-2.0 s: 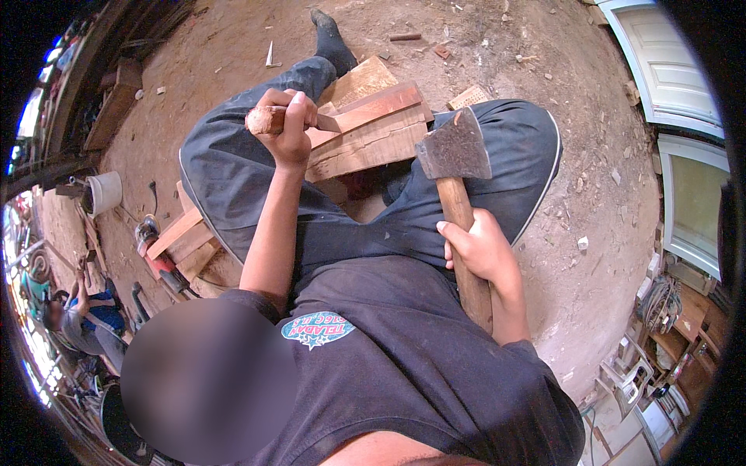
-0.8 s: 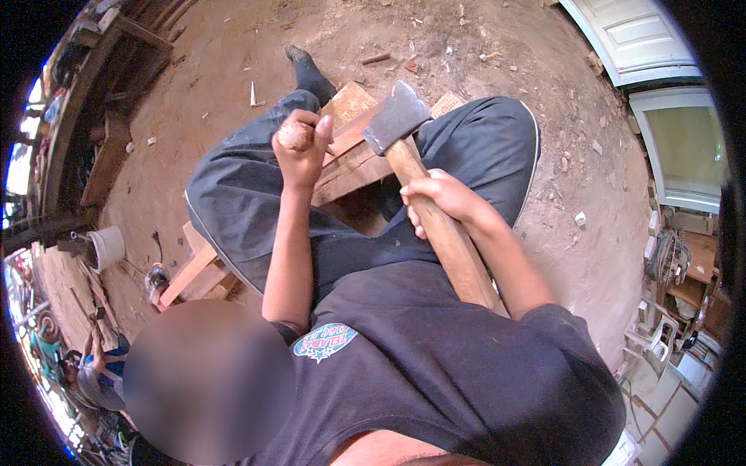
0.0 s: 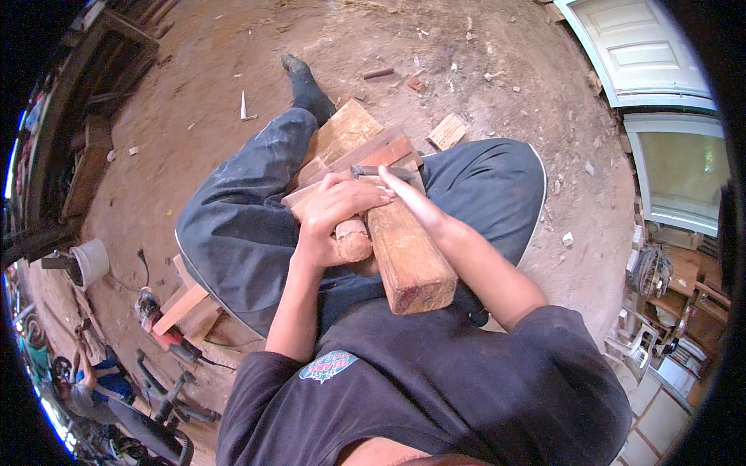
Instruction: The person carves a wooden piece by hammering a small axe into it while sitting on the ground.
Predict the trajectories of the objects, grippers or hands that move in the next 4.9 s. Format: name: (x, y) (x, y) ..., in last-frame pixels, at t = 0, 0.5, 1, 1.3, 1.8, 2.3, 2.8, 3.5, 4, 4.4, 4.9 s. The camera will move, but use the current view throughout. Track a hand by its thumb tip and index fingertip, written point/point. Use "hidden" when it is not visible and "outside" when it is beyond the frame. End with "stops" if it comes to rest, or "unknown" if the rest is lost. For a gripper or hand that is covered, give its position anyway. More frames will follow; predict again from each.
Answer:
small axe with wooden handle: (402, 233) (400, 209) (405, 198) (412, 195) (400, 179) (417, 182) (416, 211) (429, 252) stops
chisel with wooden handle: (351, 233) (346, 214) (344, 202) (354, 205) (345, 199) (363, 200) (356, 214) (279, 211) (282, 197) (286, 193) (286, 192)
small light wood block: (448, 130) (446, 133) (481, 118) (478, 48) hidden hidden hidden hidden hidden hidden hidden
left hand: (381, 240)/(382, 198) (380, 221)/(378, 177) (378, 205)/(376, 165) (385, 210)/(382, 175) (370, 204)/(364, 169) (392, 205)/(381, 171) (385, 223)/(385, 175) (276, 198)/(277, 189) (266, 182)/(274, 178) (275, 173)/(281, 173) (268, 176)/(276, 175)
right hand: (384, 170)/(360, 198) (456, 144)/(473, 115) (473, 104)/(481, 98) (465, 25)/(461, 36) (62, 236)/(88, 219) (399, 152)/(421, 201) (386, 169)/(371, 183) (418, 247)/(407, 238) (411, 242)/(395, 239) stops

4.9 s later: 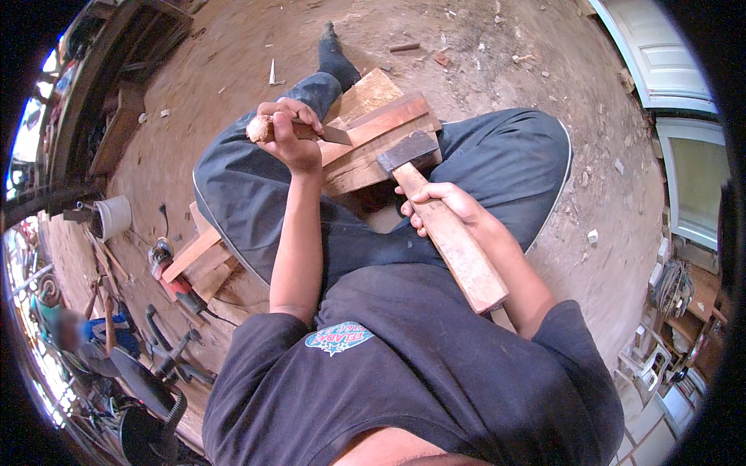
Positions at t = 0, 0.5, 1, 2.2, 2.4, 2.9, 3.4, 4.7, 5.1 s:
small axe with wooden handle: (435, 214) (434, 216) (432, 218) (433, 218) (435, 217) (434, 213) (437, 210) (469, 170) (529, 163)
chisel with wooden handle: (295, 129) (294, 132) (301, 137) (299, 136) (303, 136) (307, 116) (319, 111) (373, 108) (371, 111)
left hand: (278, 111)/(288, 115) (274, 115)/(284, 118) (294, 126)/(301, 121) (294, 117)/(299, 119) (302, 122)/(308, 118) (317, 86)/(316, 96) (337, 91)/(334, 102) (393, 102)/(376, 96) (393, 104)/(376, 94)
right hand: (415, 197)/(402, 195) (413, 195)/(404, 193) (413, 195)/(404, 193) (414, 193)/(402, 189) (416, 196)/(401, 190) (412, 187)/(389, 190) (414, 185)/(402, 193) (458, 125)/(435, 127) (518, 153)/(473, 104)

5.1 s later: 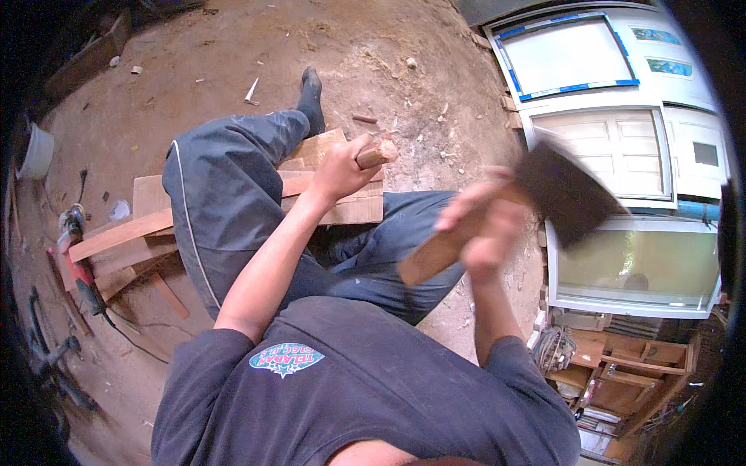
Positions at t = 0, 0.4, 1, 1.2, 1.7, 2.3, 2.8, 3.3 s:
small axe with wooden handle: (507, 210) (600, 213) (590, 193) (434, 199) (511, 207) (408, 245) (376, 240) (367, 236)
chisel with wooden handle: (359, 161) (354, 154) (354, 154) (363, 153) (366, 159) (346, 160) (335, 166) (343, 176)
left hand: (379, 162)/(369, 150) (375, 159)/(376, 145) (374, 155)/(370, 142) (379, 158)/(379, 144) (382, 160)/(383, 145) (374, 162)/(364, 154) (361, 158)/(344, 167) (368, 169)/(355, 170)
right hand: (506, 203)/(481, 178) (640, 216)/(604, 149) (641, 190)/(597, 135) (447, 171)/(436, 177) (529, 191)/(500, 173) (396, 231)/(398, 235) (361, 224)/(363, 226) (354, 220)/(352, 222)

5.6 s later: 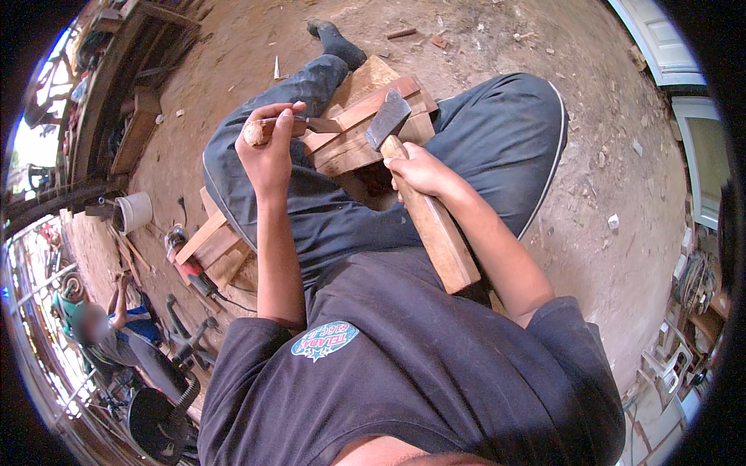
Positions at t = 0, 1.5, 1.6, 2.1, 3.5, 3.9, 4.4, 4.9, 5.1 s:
small axe with wooden handle: (414, 186) (421, 180) (420, 174) (390, 137) (572, 148) (483, 128) (402, 154) (399, 142) (421, 82)
chisel with wooden handle: (289, 127) (310, 116) (309, 113) (334, 99) (364, 95) (355, 93) (359, 94) (355, 91) (349, 94)
left hand: (286, 111)/(291, 105) (325, 93)/(325, 104) (329, 92)/(329, 106) (358, 88)/(342, 85) (385, 85)/(369, 83) (379, 88)/(367, 78) (384, 90)/(366, 80) (381, 89)/(367, 75) (376, 89)/(359, 82)
right hand: (384, 161)/(391, 161) (391, 163)/(394, 155) (396, 161)/(398, 151) (379, 162)/(376, 113) (533, 39)/(475, 17) (451, 126)/(466, 113) (387, 159)/(404, 159) (389, 137)/(402, 149) (384, 84)/(401, 96)

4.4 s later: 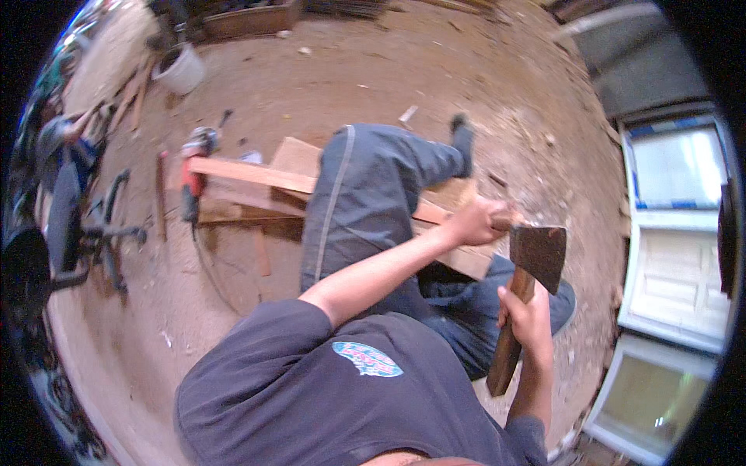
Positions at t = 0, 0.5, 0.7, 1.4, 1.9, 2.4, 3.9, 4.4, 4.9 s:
small axe with wooden handle: (521, 294) (542, 295) (602, 302) (560, 316) (495, 333) (488, 327) stops
chisel with wooden handle: (493, 221) (498, 220) (493, 218) (492, 215) (460, 206) (482, 182) (447, 201) (452, 206) (455, 212)
left hand: (510, 236)/(506, 219) (513, 236)/(513, 220) (511, 234)/(506, 219) (508, 231)/(508, 214) (479, 204)/(469, 210) (486, 201)/(479, 195) (467, 197)/(455, 203) (471, 205)/(458, 209) (475, 213)/(462, 216)
right hand: (512, 290)/(516, 296) (543, 290)/(536, 297) (592, 290)/(583, 292) (548, 300)/(544, 303) (483, 325)/(482, 333) (475, 321)/(476, 332) (477, 316)/(477, 326) stops

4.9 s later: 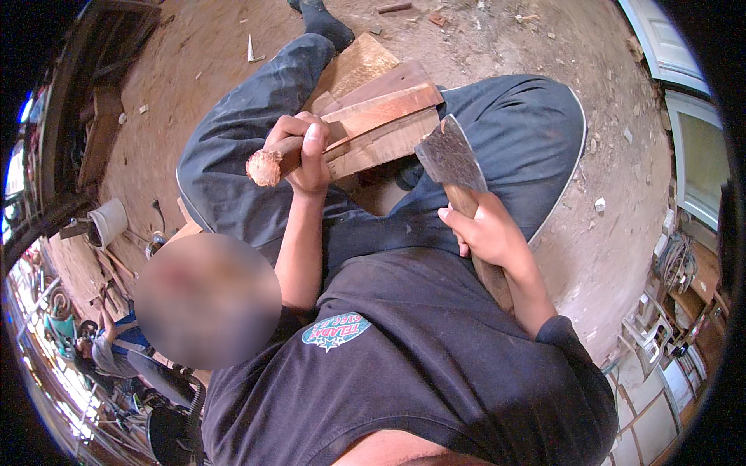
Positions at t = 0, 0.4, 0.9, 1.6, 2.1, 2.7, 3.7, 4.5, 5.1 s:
small axe with wooden handle: (466, 207) (469, 207) (490, 183) (528, 200) (649, 381) outside (509, 225) (485, 231) (484, 232)
chisel with wooden handle: (294, 151) (310, 134) (357, 110) (377, 107) (370, 99) (364, 102) (361, 114) (259, 189) (295, 158)
left hand: (315, 126)/(311, 140) (343, 112)/(336, 128) (387, 105)/(374, 105) (404, 104)/(393, 96) (399, 100)/(384, 92) (400, 99)/(388, 89) (391, 108)/(371, 103) (270, 164)/(270, 167) (312, 136)/(311, 147)
right hand: (444, 211)/(452, 219) (445, 209)/(453, 217) (439, 204)/(448, 191) (479, 197)/(491, 211) (614, 284)/(547, 280) (593, 376)/(565, 339) (484, 231)/(490, 232) (465, 237)/(471, 236) (465, 238)/(470, 238)

